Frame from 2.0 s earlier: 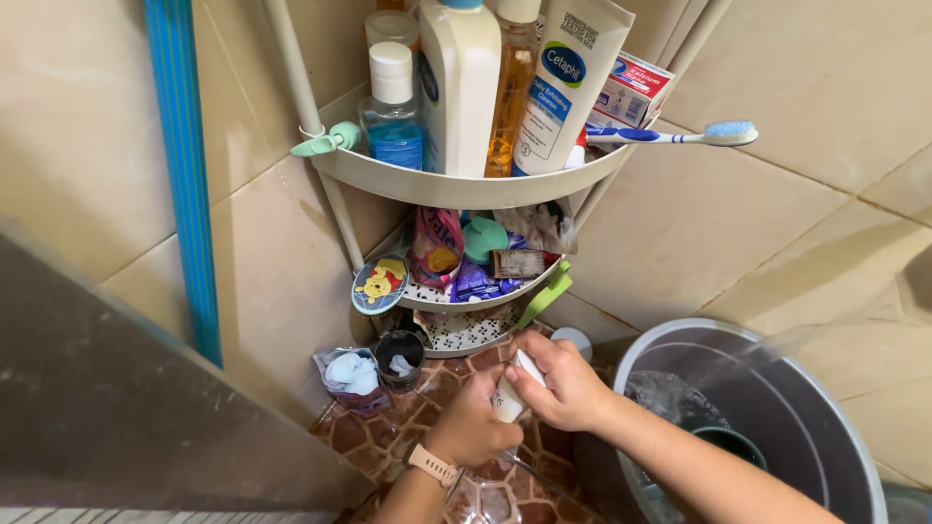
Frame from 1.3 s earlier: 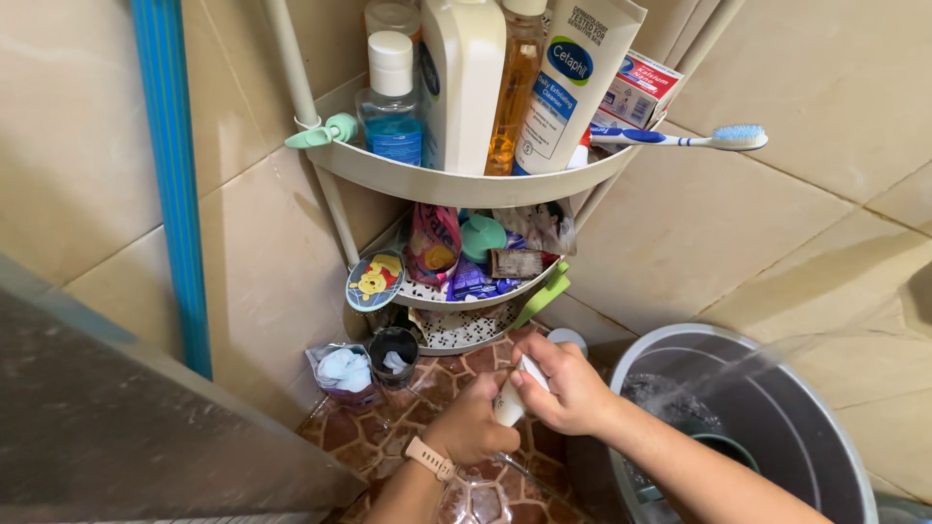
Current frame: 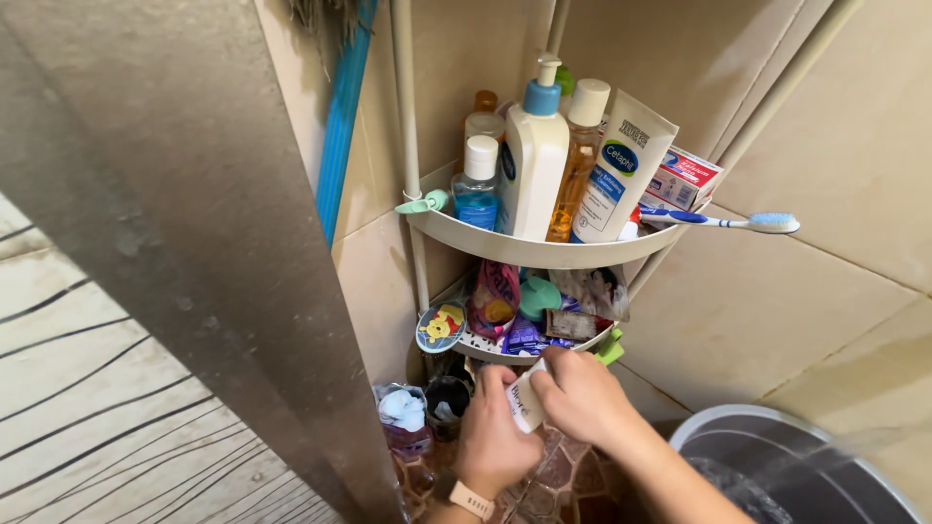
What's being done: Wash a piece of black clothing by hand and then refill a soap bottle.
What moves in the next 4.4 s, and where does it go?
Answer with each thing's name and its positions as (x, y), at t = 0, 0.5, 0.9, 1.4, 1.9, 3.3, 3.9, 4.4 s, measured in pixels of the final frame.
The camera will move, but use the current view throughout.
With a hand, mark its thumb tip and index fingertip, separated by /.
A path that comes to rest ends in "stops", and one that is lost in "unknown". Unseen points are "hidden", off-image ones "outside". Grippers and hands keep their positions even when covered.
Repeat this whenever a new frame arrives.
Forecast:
small white soap bottle: (524, 402) (527, 411) (542, 427) (546, 436) (552, 446) (560, 410) (557, 423) (473, 383)
white bottle cap: (574, 398) (572, 397) (571, 396) (570, 411) hidden (643, 376) (650, 385) (582, 365)
left hand: (534, 422)/(517, 378) (546, 410)/(532, 378) (560, 439)/(562, 402) (559, 469)/(575, 429) (558, 476)/(579, 446) (588, 444)/(582, 384) (593, 432)/(576, 380) (504, 377)/(484, 361)
right hand: (533, 374)/(542, 374) (527, 360)/(546, 376) (548, 391)/(558, 389) (559, 403)/(558, 396) (563, 414)/(568, 413) (584, 365)/(569, 357) (616, 362)/(595, 353) (559, 360)/(563, 343)

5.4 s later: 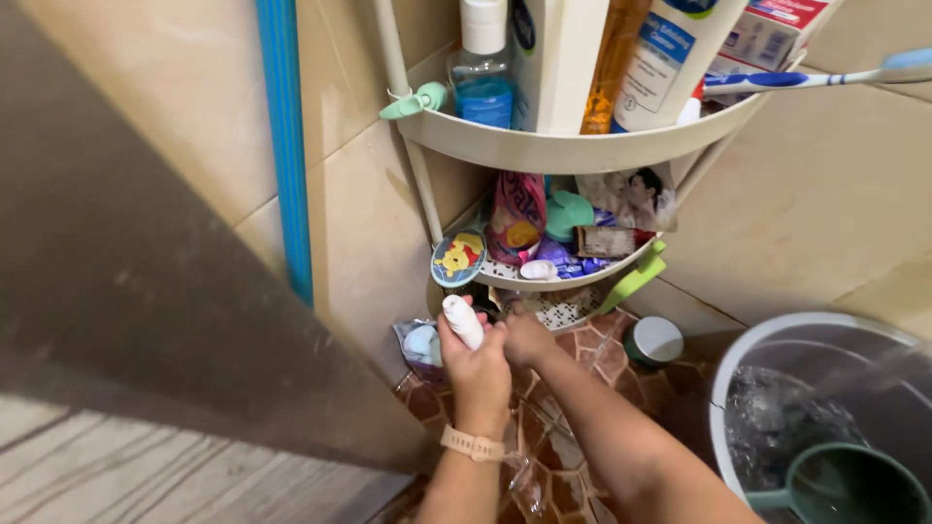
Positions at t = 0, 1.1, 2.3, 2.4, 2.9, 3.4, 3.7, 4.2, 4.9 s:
small white soap bottle: (465, 323) (518, 337) (500, 325) (497, 323) (516, 329) (532, 342) (541, 344) (548, 345) (551, 344)
green Lux refill pouch: hidden (609, 349) (639, 275) (647, 276) (663, 294) (676, 316) (687, 312) (674, 300) (669, 303)
left hand: (500, 327)/(471, 301) (533, 351)/(534, 321) (518, 346)/(519, 315) (514, 337)/(509, 303) (524, 340)/(516, 301) (545, 354)/(538, 308) (554, 356)/(549, 313) (562, 354)/(558, 310) (566, 353)/(561, 316)
right hand: (495, 338)/(501, 331) (649, 350)/(639, 333) (709, 229)/(714, 243) (712, 228)/(719, 237) (694, 241)/(720, 242) (658, 261)/(695, 250) (651, 259)/(679, 248) (618, 254)/(663, 233) (616, 265)/(651, 236)

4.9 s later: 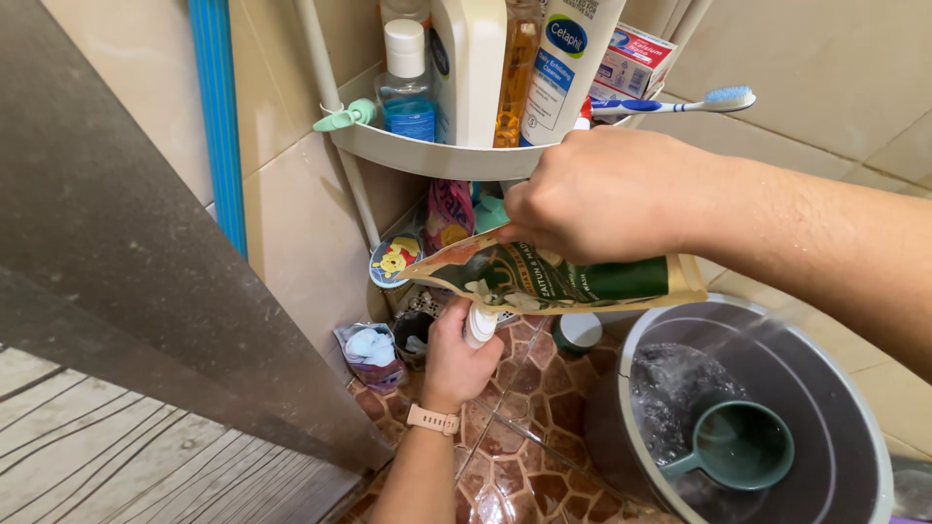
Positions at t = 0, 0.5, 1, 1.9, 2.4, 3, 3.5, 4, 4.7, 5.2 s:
small white soap bottle: (479, 326) (479, 326) (480, 324) (477, 323) (476, 323) (476, 324) (477, 326) (484, 343) stops
green Lux refill pouch: (558, 275) (556, 273) (560, 269) (566, 266) (562, 262) (553, 273) (552, 282) (558, 278) (551, 271) (530, 235)
left hand: (492, 333)/(487, 301) (494, 332)/(491, 299) (495, 332)/(495, 293) (494, 335)/(491, 292) (491, 335)/(489, 291) (491, 335)/(493, 294) (507, 328)/(498, 297) (466, 301)/(494, 296) (473, 297)/(492, 312) (462, 289)/(489, 301)
right hand: (517, 247)/(543, 223) (532, 238)/(534, 215) (539, 230)/(541, 211) (545, 222)/(546, 202) (547, 218)/(550, 197) (529, 237)/(540, 214) (509, 258)/(523, 232) (511, 252)/(527, 228) (558, 253)/(507, 207) (686, 143)/(615, 94)

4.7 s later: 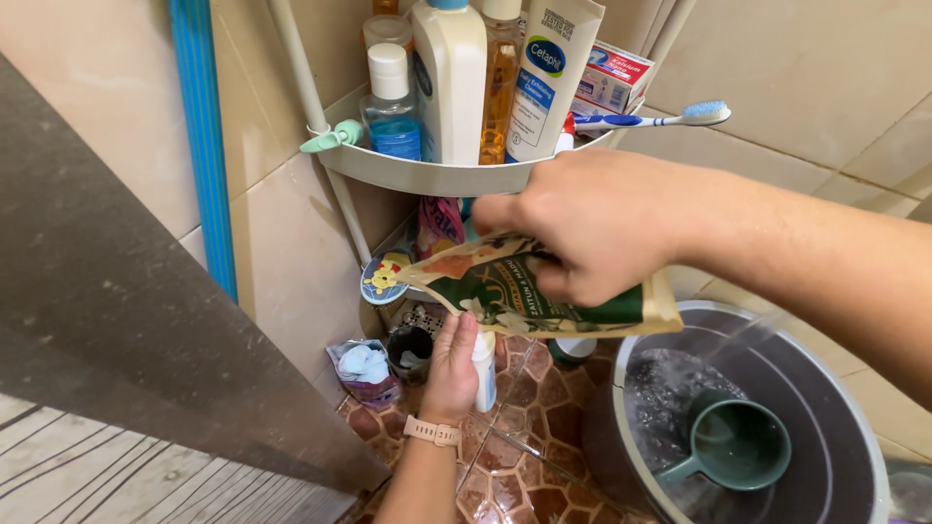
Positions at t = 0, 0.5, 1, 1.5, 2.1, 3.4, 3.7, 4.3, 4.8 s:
green Lux refill pouch: (542, 288) (521, 252) (528, 241) (530, 234) (534, 236) (526, 244) (533, 243) (510, 275) (532, 267)
left hand: (465, 315)/(485, 329) (454, 307)/(482, 319) (459, 308)/(483, 303) (463, 307)/(488, 305) (467, 306)/(494, 309) (467, 311)/(490, 299) (469, 313)/(489, 297) (473, 314)/(491, 303) (472, 316)/(490, 305)
right hand: (546, 273)/(495, 228) (666, 167)/(597, 117) (612, 268)/(603, 282) (610, 241)/(601, 265) (544, 257)/(554, 222) (535, 265)/(549, 233) (511, 279)/(526, 254) (511, 287)/(515, 273) (505, 298)/(516, 278)

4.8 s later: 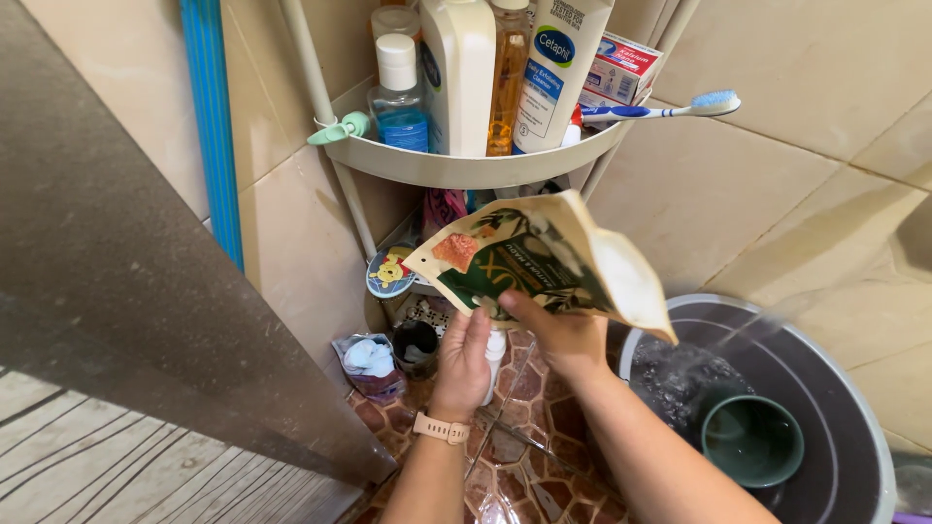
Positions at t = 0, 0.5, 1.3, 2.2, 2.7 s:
small white soap bottle: (494, 362) (497, 360) (499, 357) (507, 348) (508, 341)
green Lux refill pouch: (539, 263) (525, 286) (568, 268) (567, 270) (578, 274)
left hand: (478, 313)/(497, 302) (485, 317)/(504, 321) (473, 316)/(504, 297) (534, 365)/(505, 293) (541, 354)/(528, 312)
right hand: (512, 295)/(523, 275) (508, 299)/(517, 281) (545, 297)/(539, 295) (553, 289)/(550, 298) (564, 290)/(559, 301)

